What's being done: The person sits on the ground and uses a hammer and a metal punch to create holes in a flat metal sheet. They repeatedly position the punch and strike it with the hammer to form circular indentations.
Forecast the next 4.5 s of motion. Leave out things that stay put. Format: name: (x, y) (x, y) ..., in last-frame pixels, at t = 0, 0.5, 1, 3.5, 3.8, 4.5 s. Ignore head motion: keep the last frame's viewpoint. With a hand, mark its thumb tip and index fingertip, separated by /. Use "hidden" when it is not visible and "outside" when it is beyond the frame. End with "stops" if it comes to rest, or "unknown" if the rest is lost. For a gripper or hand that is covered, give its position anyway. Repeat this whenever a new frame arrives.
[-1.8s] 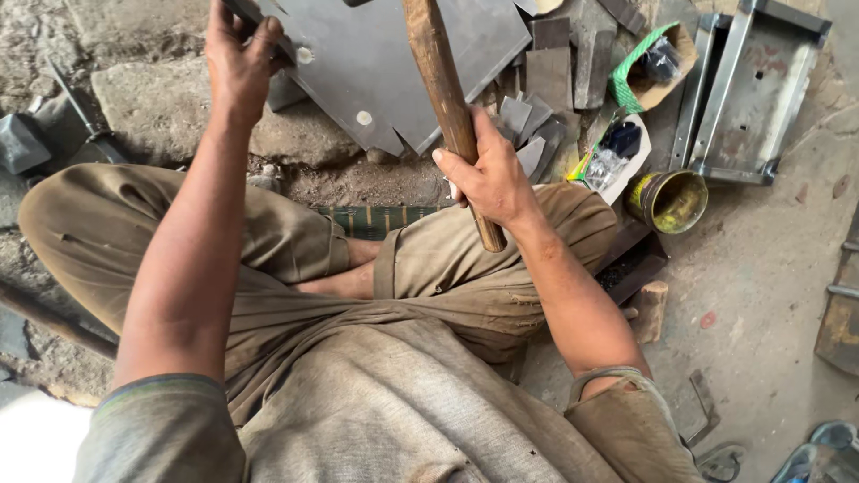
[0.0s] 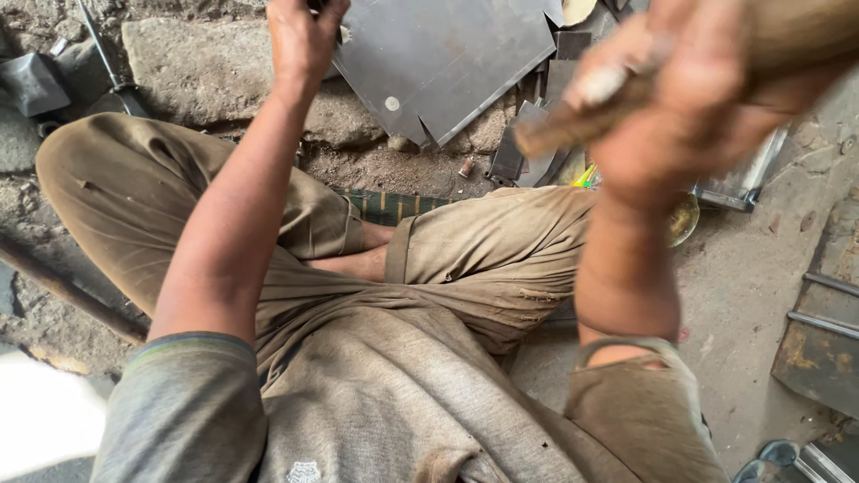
wooden-handled ball-peen hammer: (765, 56) (509, 68) (503, 75) (536, 111) (674, 87) (517, 119)
dark steel punch: hidden (318, 15) (312, 9) hidden (343, 13) (340, 25)
right hand: (567, 79)/(570, 63) (488, 110)/(503, 91) (490, 130)/(500, 111) (510, 161)/(517, 145) (600, 62)/(587, 69) (499, 170)/(506, 151)

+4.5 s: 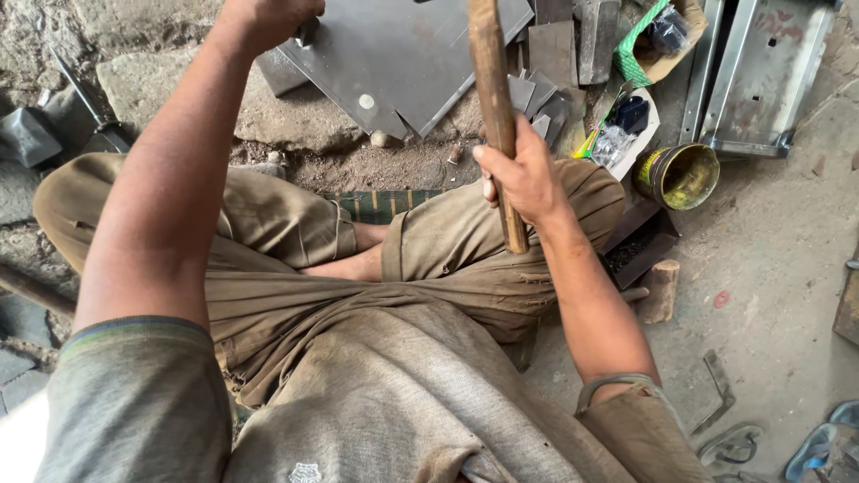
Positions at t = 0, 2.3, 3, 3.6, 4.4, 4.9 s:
wooden-handled ball-peen hammer: (493, 94) (593, 203) (571, 202) (570, 194) (525, 192) (492, 194)
dark steel punch: (306, 27) hidden (67, 23) (108, 29) outside outside
notched flat metal sheet: (396, 34) (394, 13) outside outside outside outside
left hand: outside/(322, 11) outside outside (144, 40)/(136, 50) (341, 7)/outside (349, 13)/outside
right hand: (481, 151)/(486, 130) (558, 238)/(562, 224) (549, 230)/(551, 217) (547, 228)/(551, 217) (503, 236)/(507, 218) (476, 237)/(478, 221)

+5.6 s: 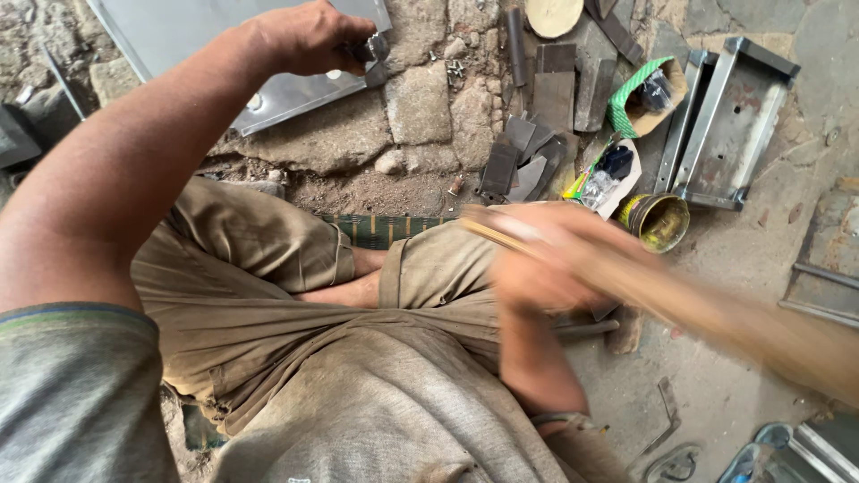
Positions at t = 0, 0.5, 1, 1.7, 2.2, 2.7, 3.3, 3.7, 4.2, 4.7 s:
wooden-handled ball-peen hammer: (725, 315) (506, 178) (708, 246) (646, 146) (481, 126) (601, 128) (429, 186) (411, 260) stops
dark steel punch: (368, 50) (355, 20) (357, 31) (338, 12) (300, 19) (315, 9) (270, 47) (258, 144) (134, 18) (172, 9)
notched flat metal sheet: (221, 20) (221, 20) (221, 20) (221, 20) (221, 20) (221, 20) (221, 20) (221, 20) outside outside
left hand: (365, 68)/(369, 54) (362, 48)/(359, 21) (360, 55)/(353, 35) (352, 33)/(344, 0) (330, 29)/(312, 5) (330, 21)/outside (295, 56)/(272, 37) (284, 126)/(279, 125) (182, 16)/outside outside
right hand: (523, 218)/(547, 205) (471, 233)/(481, 211) (528, 187)/(529, 194) (548, 208)/(563, 185) (461, 177)/(472, 162) (530, 199)/(546, 167) (435, 224)/(445, 194) (392, 109)/(408, 100) outside (396, 104)/(402, 119)

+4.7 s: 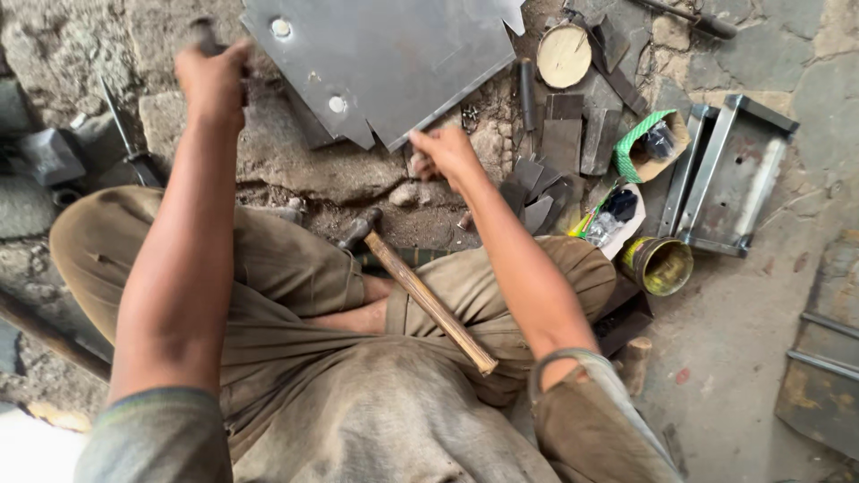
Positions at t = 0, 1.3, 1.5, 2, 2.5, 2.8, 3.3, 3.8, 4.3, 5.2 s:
wooden-handled ball-peen hammer: (419, 293) (763, 279) (455, 142) (506, 171) (471, 152) (486, 144) (782, 258) (491, 160) (520, 146) (746, 232)
dark steel punch: (215, 51) (349, 63) (326, 64) (326, 49) (331, 70) (293, 60) (311, 67) (283, 72) (280, 72) (307, 70)
notched flat metal sheet: (383, 40) (395, 75) stops
left hand: (250, 39)/(230, 37) (348, 85)/(343, 67) (340, 81)/(334, 59) (337, 68)/(327, 49) (339, 93)/(325, 69) (316, 74)/(302, 58) (331, 82)/(315, 65) (307, 77)/(285, 62) (303, 73)/(281, 59) (334, 70)/(313, 61)
right hand: (412, 142)/(417, 156) (603, 208)/(622, 191) (457, 182)/(469, 166) (485, 230)/(497, 209) (466, 176)/(466, 166) (474, 204)/(489, 171) (646, 211)/(703, 183) (473, 207)/(484, 183) (488, 197)/(503, 169) (675, 179)/(748, 116)

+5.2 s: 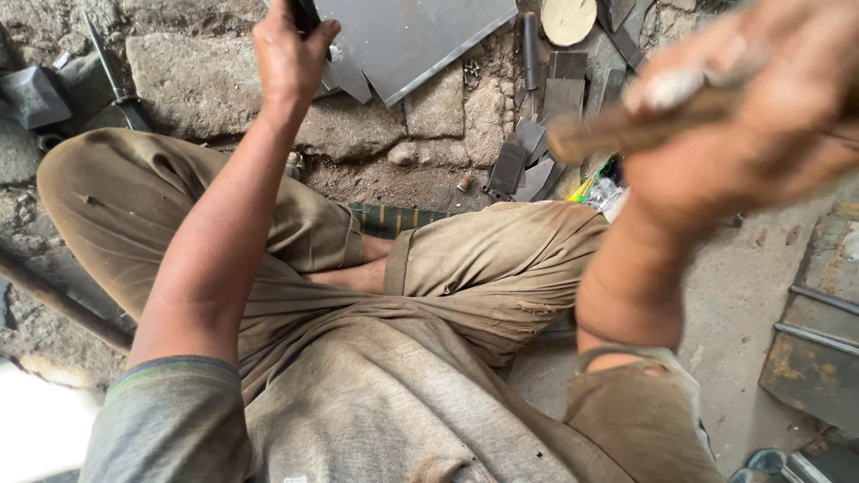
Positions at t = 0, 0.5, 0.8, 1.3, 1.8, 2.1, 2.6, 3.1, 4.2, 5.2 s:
wooden-handled ball-peen hammer: (778, 101) (518, 71) (489, 97) (620, 85) (456, 58) (494, 77) (535, 86) (431, 61) (655, 146) (404, 220)
dark steel punch: (305, 16) (301, 25) (301, 25) (299, 20) (300, 25) (291, 27) (290, 27) (317, 36) (333, 23) outside
notched flat metal sheet: (400, 19) (400, 19) (400, 19) (400, 19) (400, 19) (400, 19) (400, 19) (400, 19) (400, 19) outside
left hand: (332, 18)/(311, 6) outside (319, 1)/outside (321, 10)/outside (323, 17)/outside (310, 2)/outside (316, 11)/(282, 4) (336, 15)/(304, 18) (345, 30)/(339, 18) outside
right hand: (696, 83)/(775, 9) (499, 117)/(513, 95) (476, 150)/(488, 133) (579, 125)/(588, 89) (461, 113)/(477, 84) (478, 135)/(491, 113) (511, 131)/(521, 108) (461, 94)/(467, 77) (580, 198)/(592, 168) (392, 238)/(394, 233)

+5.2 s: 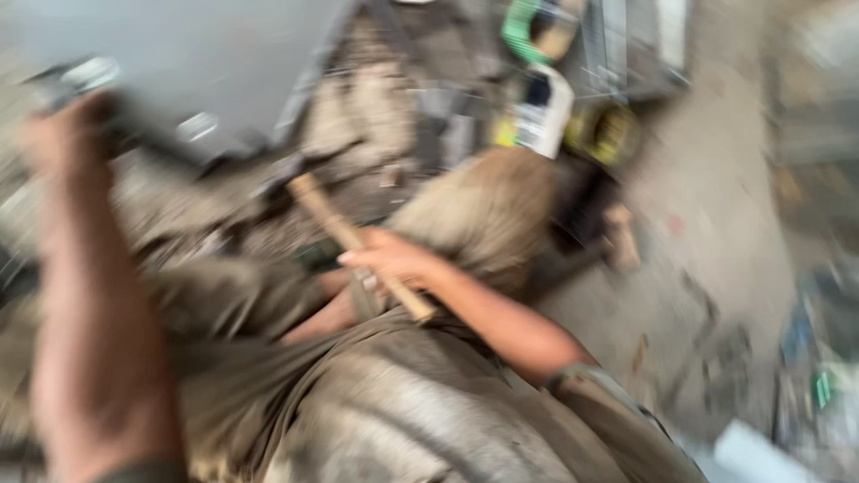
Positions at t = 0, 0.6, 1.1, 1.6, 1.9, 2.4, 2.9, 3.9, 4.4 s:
wooden-handled ball-peen hammer: (349, 239) (347, 248) (367, 219) (402, 215) (427, 257) (381, 285) (378, 271) stops
dark steel punch: (67, 94) (102, 148) (127, 174) (153, 200) (153, 200) (153, 200) (153, 200) (164, 185) hidden
notched flat metal sheet: (188, 47) (188, 30) (63, 47) stops
short steel pipe piece: hidden hidden hidden (56, 365) (57, 346) (193, 336) (321, 151) (243, 155) (243, 155)
left hand: (106, 80)/(84, 91) (73, 101)/(87, 97) (166, 148)/(138, 163) (27, 383)/outside (90, 328)/(34, 343) (231, 325)/(172, 309) (84, 232)/(29, 267) (147, 185)/(146, 189) (118, 157)/(124, 165)
right hand: (347, 260)/(351, 252) (374, 224)/(372, 189) (340, 230)/(348, 187) (371, 219)/(368, 190) (398, 272)/(387, 236) (316, 280)/(274, 240) (301, 164)/(306, 131) (315, 144)/(319, 104) (291, 185)/(277, 122)

